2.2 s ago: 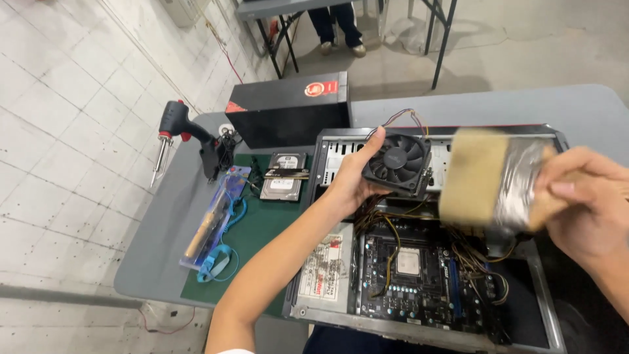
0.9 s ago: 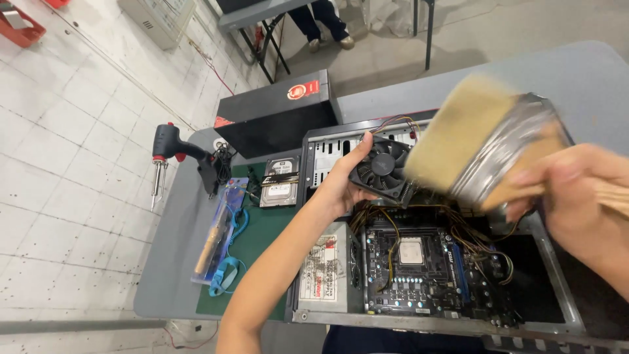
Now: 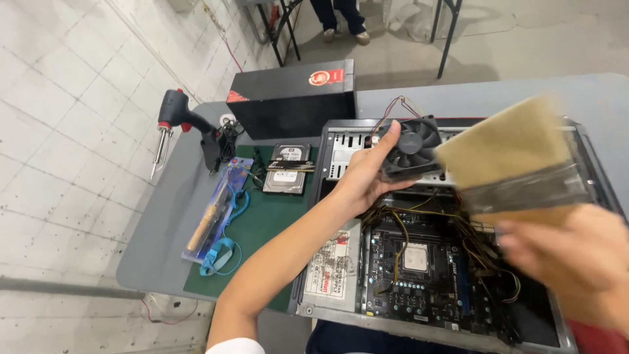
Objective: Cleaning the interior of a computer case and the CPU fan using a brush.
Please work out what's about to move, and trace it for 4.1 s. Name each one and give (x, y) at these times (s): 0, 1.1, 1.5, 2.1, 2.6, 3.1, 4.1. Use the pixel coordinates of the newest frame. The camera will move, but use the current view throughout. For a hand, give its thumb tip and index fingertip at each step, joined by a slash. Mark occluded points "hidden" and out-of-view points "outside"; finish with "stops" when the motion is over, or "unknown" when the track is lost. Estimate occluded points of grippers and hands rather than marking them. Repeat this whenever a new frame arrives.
black CPU fan with heatsink: (410, 145) (411, 144) (436, 173) (448, 206) (405, 139) (409, 145) (403, 141)
wide wooden paintbrush with red handle tip: (526, 192) (548, 158) (496, 148) (502, 140) (552, 207) (454, 241) (461, 237)
left hand: (397, 129)/(414, 148) (397, 134)/(410, 147) (423, 158)/(433, 169) (440, 177)/(434, 189) (389, 128)/(398, 142) (391, 135)/(403, 142) (386, 132)/(397, 141)
right hand: (512, 222)/(508, 213) (539, 188)/(522, 191) (470, 179)/(509, 152) (479, 193)/(516, 152) (552, 215)/(548, 210) (452, 269)/(461, 269) (465, 266)/(477, 268)

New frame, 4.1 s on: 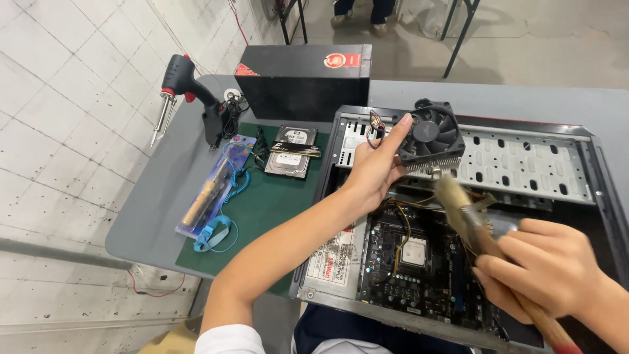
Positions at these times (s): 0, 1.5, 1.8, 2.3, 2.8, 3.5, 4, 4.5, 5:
black CPU fan with heatsink: (427, 133) (436, 150) (438, 146) (433, 151) (448, 171) (448, 163) (449, 158) (456, 163) (463, 166)
wide wooden paintbrush with red handle tip: (477, 236) (516, 199) (542, 193) (523, 187) (550, 168) (573, 155) (587, 146) (549, 152) (557, 150)
left hand: (411, 121)/(418, 133) (434, 147)/(421, 140) (427, 141)/(420, 137) (436, 152)/(418, 144) (445, 160)/(424, 162) (442, 151)/(419, 157) (437, 140)/(420, 147) (439, 147)/(432, 150) (443, 152)/(430, 155)
right hand: (479, 265)/(490, 268) (521, 221)/(537, 208) (539, 228)/(545, 224) (532, 214)/(530, 212) (534, 209)/(534, 201) unknown

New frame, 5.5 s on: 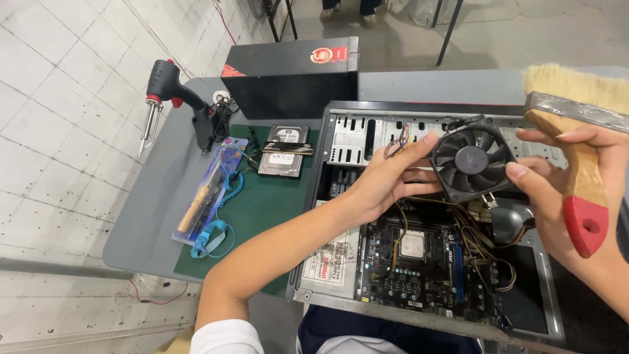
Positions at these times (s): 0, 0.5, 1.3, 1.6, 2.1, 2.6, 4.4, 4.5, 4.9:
black CPU fan with heatsink: (471, 160) (479, 165) (494, 170) (496, 175) (489, 180) (474, 146) (445, 117) (445, 118) (434, 118)
wide wooden paintbrush with red handle tip: (580, 123) (585, 112) (590, 94) (587, 93) (578, 97) (594, 106) (561, 102) (553, 123) (518, 166)
left hand: (434, 142)/(442, 153) (444, 152)/(457, 160) (455, 186)/(457, 168) (455, 193)/(459, 171) (457, 200)/(462, 177) (452, 171)/(445, 151) (429, 147)/(416, 129) (431, 149)/(418, 128) (438, 156)/(425, 129)
right hand: (514, 168)/(569, 139) (525, 161)/(580, 133) (539, 154)/(579, 105) (546, 153)/(572, 103) (535, 155)/(563, 104) (612, 206)/(581, 158) (555, 146)/(548, 114) (559, 183)/(545, 154) (533, 204)/(522, 175)

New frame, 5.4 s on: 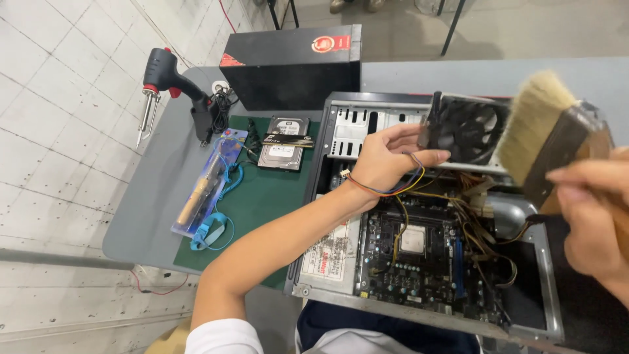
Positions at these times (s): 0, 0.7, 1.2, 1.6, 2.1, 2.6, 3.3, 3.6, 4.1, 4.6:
black CPU fan with heatsink: (469, 131) (461, 138) (452, 129) (473, 144) (479, 140) (455, 129) (459, 128) (460, 128) (454, 127) (465, 131)
wide wooden paintbrush with red handle tip: (565, 157) (563, 159) (524, 184) (585, 140) (607, 112) (562, 148) (571, 154) (589, 145) (531, 163) (584, 142)
left hand: (446, 161)/(436, 132) (442, 160)/(430, 136) (441, 154)/(427, 136) (444, 152)/(438, 149) (449, 159)/(449, 138) (449, 160)/(445, 140) (443, 149)/(429, 127) (441, 152)/(426, 127) (442, 152)/(432, 131) (439, 148)/(425, 128)
right hand: (571, 189)/(556, 184) (568, 186)/(556, 174) (567, 190)/(539, 184) (510, 211)/(530, 199) (628, 156)/(600, 168) (585, 199)/(583, 147) (584, 179)/(573, 156) (600, 175)/(584, 152) (557, 182)/(544, 164) (598, 173)/(582, 154)

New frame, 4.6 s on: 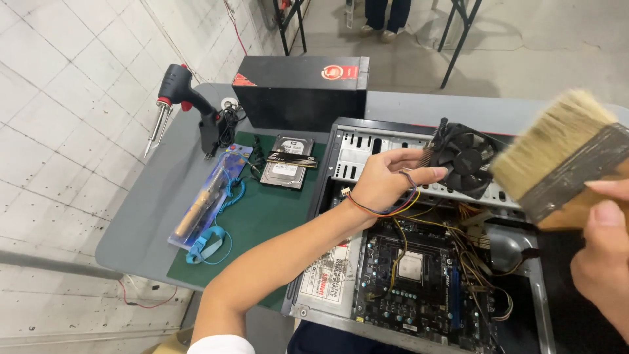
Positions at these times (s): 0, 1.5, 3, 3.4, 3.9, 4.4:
black CPU fan with heatsink: (466, 160) (467, 163) (458, 162) (463, 173) (453, 166) (449, 161)
wide wooden paintbrush with red handle tip: (578, 177) (560, 183) (521, 211) (554, 180) (534, 190) (533, 190)
left hand: (441, 175)/(428, 155) (444, 177)/(428, 158) (449, 184)/(441, 165) stops
right hand: (591, 207)/(576, 188) (565, 202)/(554, 187) (553, 220)/(542, 207) (547, 222)/(534, 214) (533, 231)/(519, 221) (524, 231)/(517, 228)

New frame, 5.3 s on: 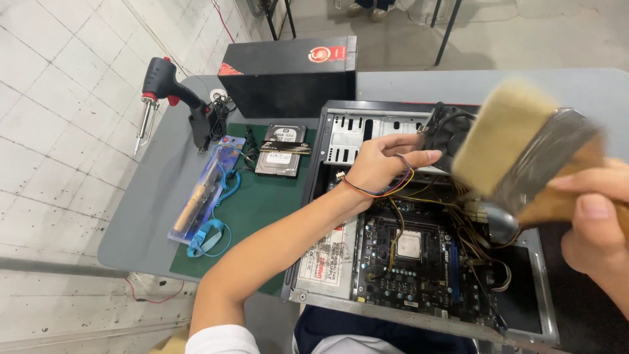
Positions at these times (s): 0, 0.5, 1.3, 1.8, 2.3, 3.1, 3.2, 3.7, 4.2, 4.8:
black CPU fan with heatsink: (450, 138) (438, 139) (459, 153) (440, 137) (453, 152) (454, 151) (458, 149) (430, 133) (456, 147) (448, 124)
wide wooden paintbrush with red handle tip: (545, 165) (500, 181) (557, 149) (506, 181) (550, 159) (529, 170) (579, 146) (501, 162) (586, 141) (523, 155)
left hand: (434, 157)/(424, 139) (437, 162)/(431, 146) (438, 165)/(425, 150) (432, 157)/(423, 143) (435, 165)/(425, 150) (433, 161)/(419, 147) (432, 162)/(420, 147) (431, 158)/(417, 142) (431, 158)/(419, 141) (423, 142)/(414, 127)
right hand: (559, 196)/(540, 188) (534, 194)/(528, 199) (562, 177)/(541, 188) (554, 167)/(523, 182) (596, 163)/(557, 169) (559, 149)/(541, 175) (581, 147)/(559, 177) (574, 154)/(535, 167) (609, 149)/(577, 159) (570, 147)/(560, 157)

